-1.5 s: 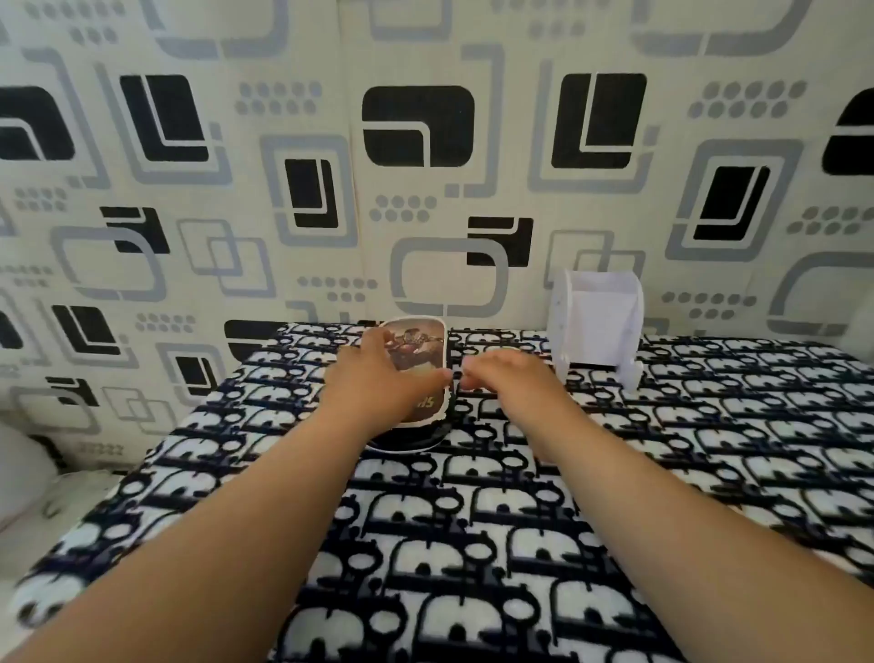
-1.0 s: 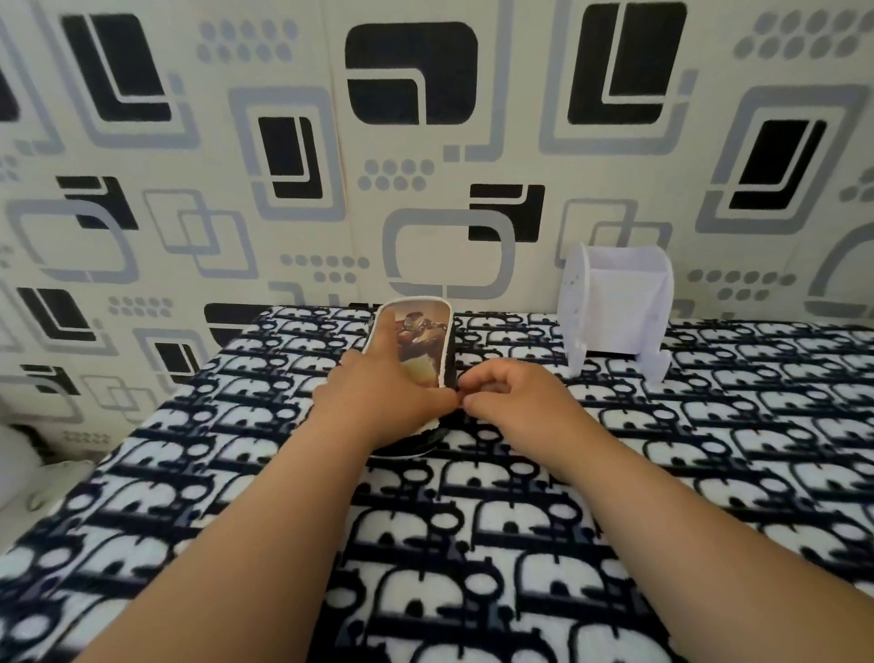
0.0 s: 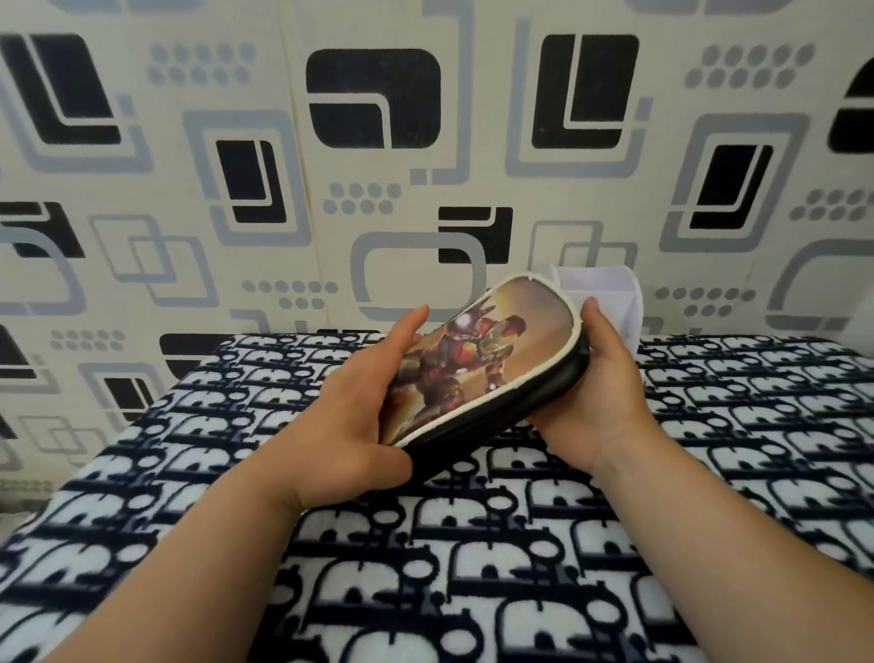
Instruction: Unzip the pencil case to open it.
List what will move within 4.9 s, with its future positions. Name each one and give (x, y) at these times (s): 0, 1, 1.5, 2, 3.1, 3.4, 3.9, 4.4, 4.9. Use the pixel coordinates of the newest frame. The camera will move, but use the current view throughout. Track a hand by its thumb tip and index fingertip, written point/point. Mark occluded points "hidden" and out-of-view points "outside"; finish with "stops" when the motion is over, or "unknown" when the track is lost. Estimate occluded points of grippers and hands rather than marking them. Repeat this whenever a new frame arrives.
Avengers pencil case: (471, 376) (479, 400) (477, 405) (474, 405) (453, 390) (445, 384) (437, 379) (437, 375) (433, 373)
left hand: (409, 465)/(431, 304) (404, 473)/(458, 343) (400, 475)/(460, 346) (415, 470)/(456, 343) (422, 425)/(434, 347) (418, 412)/(421, 339) (420, 396)/(411, 337) (426, 386)/(414, 336) (425, 382)/(410, 335)
right hand: (580, 301)/(512, 309) (558, 310)/(537, 334) (537, 321)/(533, 333) (547, 312)/(551, 337) (577, 286)/(563, 311) (567, 288)/(556, 312) (536, 304)/(532, 328) (492, 340)/(495, 343) (467, 362)/(465, 365)

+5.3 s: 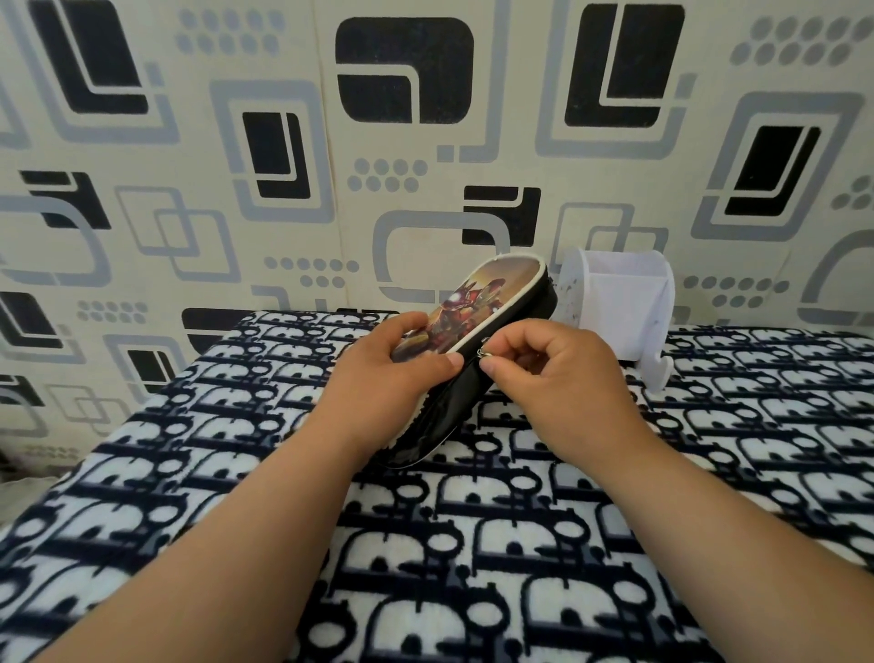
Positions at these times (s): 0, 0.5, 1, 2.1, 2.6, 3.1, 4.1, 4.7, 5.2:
Avengers pencil case: (459, 351) (456, 349) (448, 344) (406, 312) (390, 318) (384, 319) (394, 330) (406, 344) (401, 344)
black pen: hidden hidden hidden (427, 291) (401, 284) (382, 282) (412, 292) hidden hidden
left hand: (459, 361)/(442, 317) (460, 356)/(440, 315) (457, 351)/(430, 313) (400, 305)/(350, 305) (366, 297)/(339, 311) (352, 300)/(360, 318) (336, 306)/(378, 319) (356, 315)/(407, 310) (360, 310)/(408, 317)
right hand: (477, 356)/(478, 356) (469, 365)/(469, 364) (456, 373)/(454, 370) (425, 404)/(423, 405) (430, 405)/(429, 406) (449, 384)/(444, 392) (443, 400)/(439, 397) (443, 392)/(446, 399) (439, 395)/(447, 398)

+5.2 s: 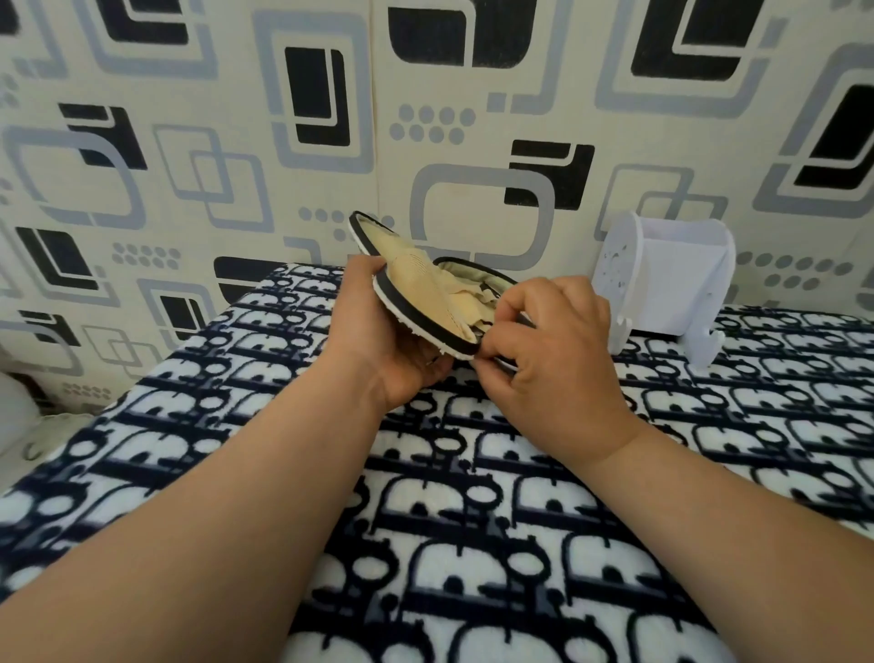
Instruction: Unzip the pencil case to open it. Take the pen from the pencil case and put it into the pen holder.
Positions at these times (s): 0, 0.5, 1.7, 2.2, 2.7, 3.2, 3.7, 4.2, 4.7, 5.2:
Avengers pencil case: (444, 298) (460, 311) (453, 354) (456, 358) (456, 358) (458, 365) (459, 387) (465, 401) (470, 411) (466, 422)
black pen: hidden hidden (526, 349) (523, 350) (526, 351) (523, 360) (535, 369) (537, 359) (542, 363) (561, 328)
left hand: (404, 260)/(451, 272) (402, 252)/(447, 281) (372, 305)/(370, 271) (501, 346)/(483, 295) (542, 401)/(512, 301) (549, 413)/(525, 313) (538, 422)/(542, 332) (526, 415)/(564, 320) (531, 434)/(568, 321) (536, 425)/(566, 317)
right hand: (481, 352)/(489, 355) (509, 337)/(514, 350) (526, 331)/(522, 348) (519, 334)/(515, 342) (528, 329)/(515, 336) (532, 326)/(520, 333) (542, 322)/(531, 330) (509, 350)/(516, 347) (525, 351)/(538, 336) (550, 310)/(567, 291)

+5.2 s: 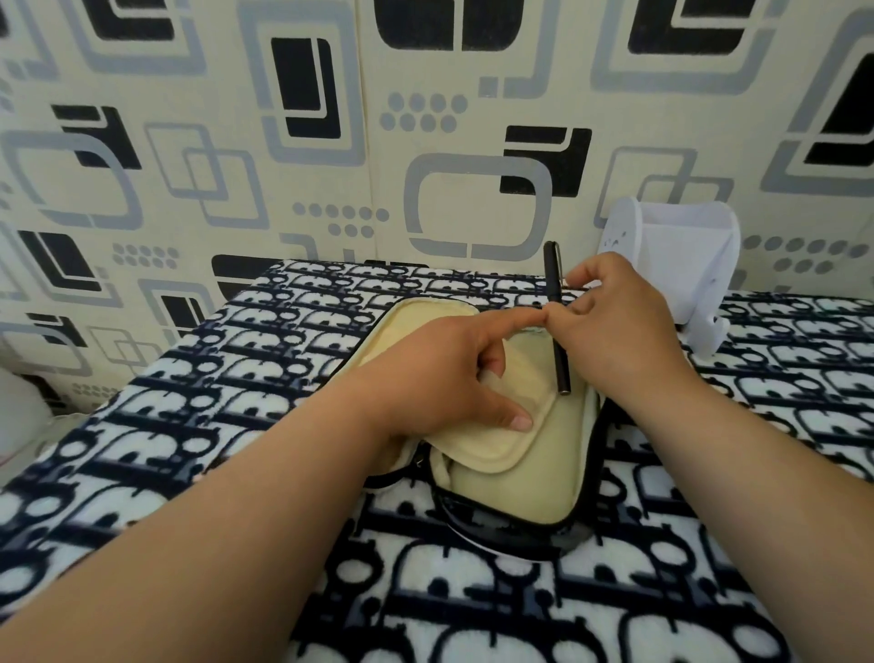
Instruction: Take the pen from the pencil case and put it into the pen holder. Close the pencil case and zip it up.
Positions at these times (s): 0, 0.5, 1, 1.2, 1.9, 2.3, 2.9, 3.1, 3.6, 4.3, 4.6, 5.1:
Avengers pencil case: (462, 417) (459, 400) (459, 400) (459, 400) (459, 400) (459, 400) (459, 400) (459, 400) (461, 405) (461, 413) (476, 404) (499, 367)
black pen: (557, 319) (569, 280) (649, 174) (695, 131) (658, 227) (657, 221) (652, 214) stops
left hand: (529, 419)/(560, 306) (570, 357)/(565, 296) (672, 229)/(664, 147) (723, 180)/(711, 89) (714, 208)/(693, 161) (709, 198)/(671, 134) (650, 211)/(640, 142) (616, 255)/(618, 184) (493, 344)/(495, 301) (445, 326)/(406, 273) (443, 282)/(396, 258) (370, 208)/(427, 236)
right hand: (545, 300)/(562, 280) (567, 268)/(576, 244) (653, 179)/(662, 150) (698, 129)/(708, 104) (687, 197)/(700, 175) (685, 187)/(696, 166) (632, 213)/(628, 178) (603, 254)/(595, 226) (580, 346)/(601, 330) (595, 357)/(594, 329) (614, 338)/(601, 295) (628, 296)/(615, 284)

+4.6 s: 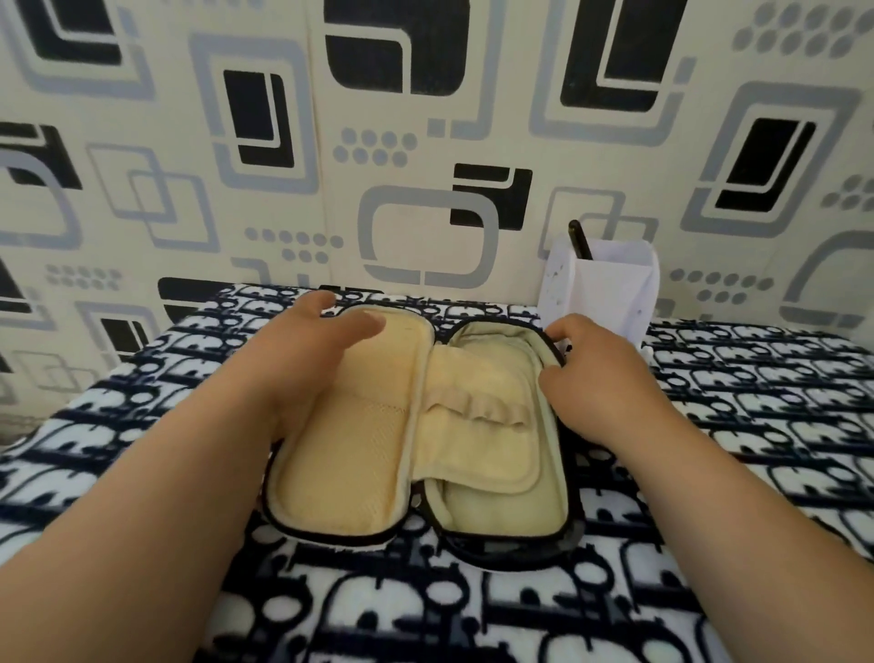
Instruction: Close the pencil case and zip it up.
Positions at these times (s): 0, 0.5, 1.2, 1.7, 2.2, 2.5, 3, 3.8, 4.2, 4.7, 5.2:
Avengers pencil case: (423, 431) (444, 394) (478, 377) (465, 363) (407, 307) (376, 291) (356, 281) (341, 277) (344, 280) (362, 289) (394, 309)
left hand: (385, 313)/(345, 286) (313, 241)/(371, 269) (457, 321)/(499, 351) (456, 340)/(464, 330) (382, 282)/(398, 286) (334, 265)/(351, 279) (300, 260)/(320, 280) (331, 273)/(333, 295) (335, 277)/(344, 287) (362, 285)/(371, 291) (389, 302)/(399, 310)
right hand: (550, 365)/(539, 324) (562, 326)/(550, 314) (546, 292)/(543, 296) (530, 287)/(513, 302) (462, 368)/(445, 358) (393, 430)/(397, 414) (368, 406)/(376, 395) (437, 355)/(431, 375) (472, 334)/(467, 351) (493, 319)/(484, 332) (531, 302)/(521, 312)

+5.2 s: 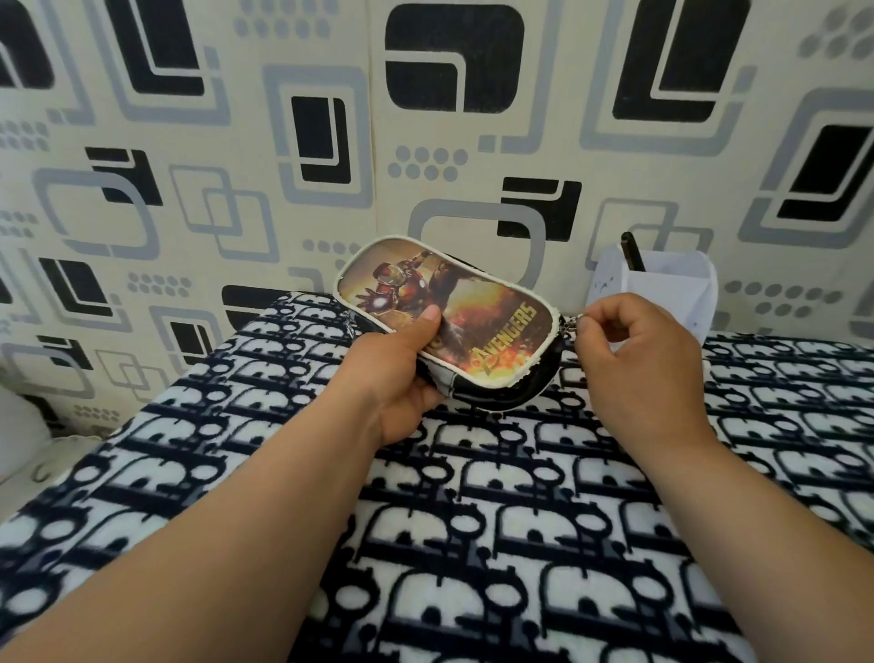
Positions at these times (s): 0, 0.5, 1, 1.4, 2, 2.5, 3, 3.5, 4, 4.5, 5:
Avengers pencil case: (448, 319) (468, 333) (478, 343) (493, 346) (501, 361) (503, 360) (510, 370) (519, 378) (521, 383) (513, 379) (503, 350)
left hand: (443, 312)/(453, 319) (455, 332)/(474, 328) (455, 343)/(478, 342) (472, 326)/(475, 347) (529, 369)/(478, 295) (526, 385)/(490, 292) (520, 406)/(511, 293) (510, 425)/(526, 287) (510, 431)/(539, 297) (514, 417)/(547, 316) (451, 340)/(495, 313)
right hand: (585, 314)/(575, 323) (586, 315)/(578, 325) (568, 320)/(560, 331) (552, 327)/(544, 336) (527, 341)/(524, 346) (548, 328)/(541, 332) (567, 319)/(560, 324) (600, 305)/(594, 316) (620, 303)/(612, 311) (622, 310)/(611, 314) (593, 322)/(589, 334)

